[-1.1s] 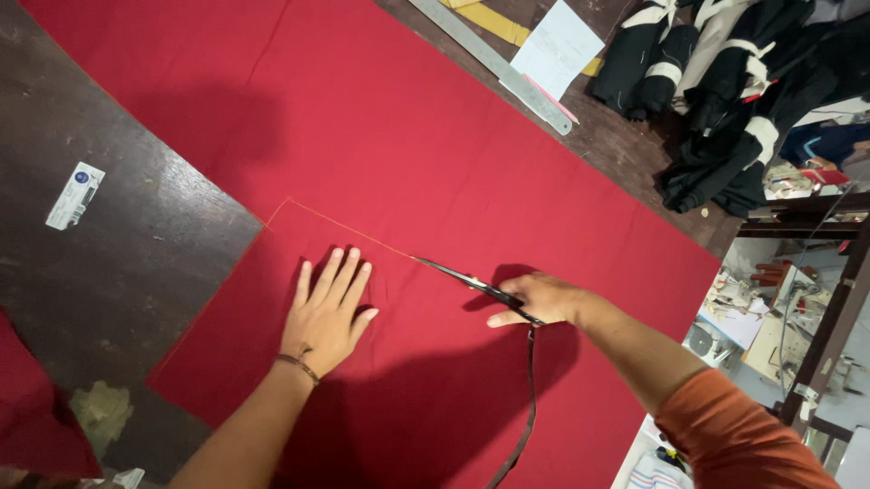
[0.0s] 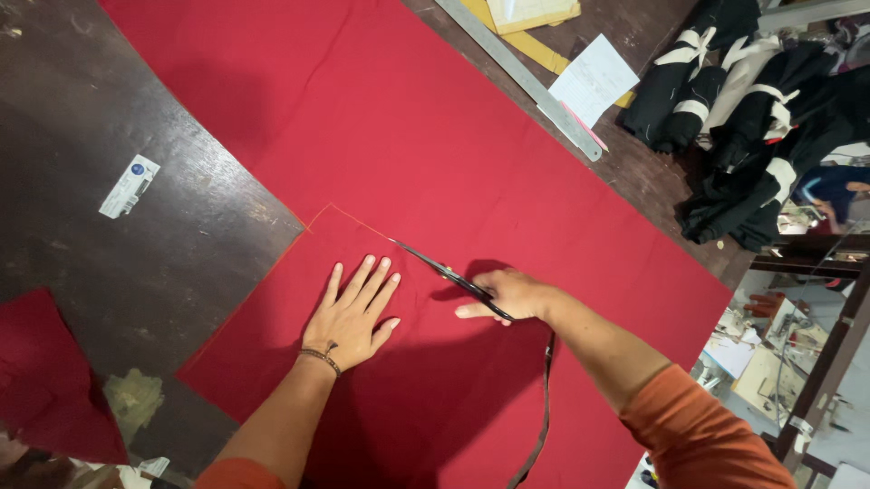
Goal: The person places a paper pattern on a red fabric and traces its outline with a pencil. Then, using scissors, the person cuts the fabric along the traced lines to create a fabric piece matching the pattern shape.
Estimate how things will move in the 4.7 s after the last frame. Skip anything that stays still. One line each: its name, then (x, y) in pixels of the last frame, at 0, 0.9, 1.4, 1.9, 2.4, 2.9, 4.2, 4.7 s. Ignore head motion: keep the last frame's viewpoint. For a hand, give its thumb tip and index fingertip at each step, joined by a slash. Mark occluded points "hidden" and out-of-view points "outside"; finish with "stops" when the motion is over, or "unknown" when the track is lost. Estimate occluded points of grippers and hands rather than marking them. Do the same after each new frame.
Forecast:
black tailor's scissors: (455, 278) (398, 251) (391, 247) (230, 339) (249, 288) (265, 276) outside outside
red fabric pattern piece: (381, 380) (381, 380) (381, 380) (381, 380) (381, 380) (381, 380) (358, 414) (411, 401)
left hand: (394, 321)/(398, 276) (392, 321)/(394, 276) (392, 324)/(392, 278) (265, 232)/(299, 215) (265, 233)/(298, 212) (271, 236)/(304, 218) (448, 388)/(457, 389) (520, 426)/(525, 415)
right hand: (457, 316)/(483, 309) (395, 285)/(421, 282) (387, 282)/(410, 283) (203, 357)/(194, 395) (212, 278)/(214, 303) (230, 263)/(230, 297) outside outside

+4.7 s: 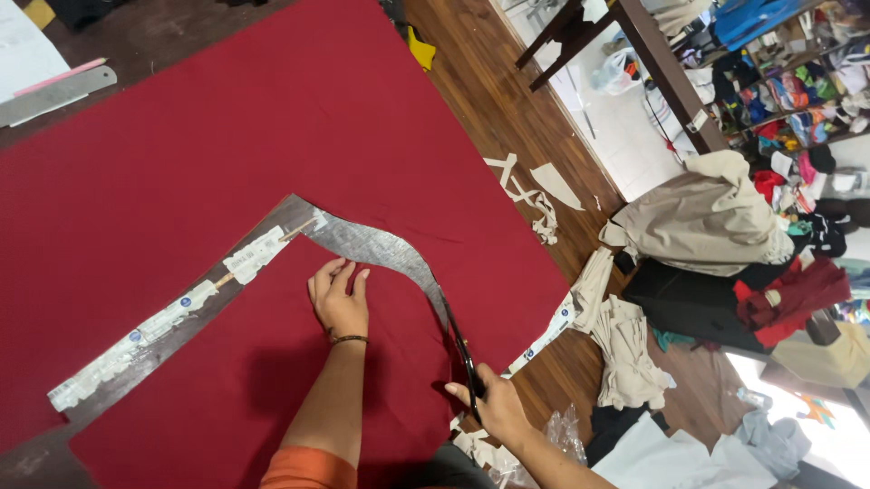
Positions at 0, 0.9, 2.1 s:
black tailor's scissors: (466, 360) (436, 348) (454, 352)
red fabric pattern piece: (279, 374) (238, 480) outside
left hand: (364, 271)/(353, 263) (354, 385)/(357, 384) (363, 395)/(362, 379)
right hand: (449, 387)/(483, 393) (489, 385)/(493, 338) (507, 390)/(507, 361)

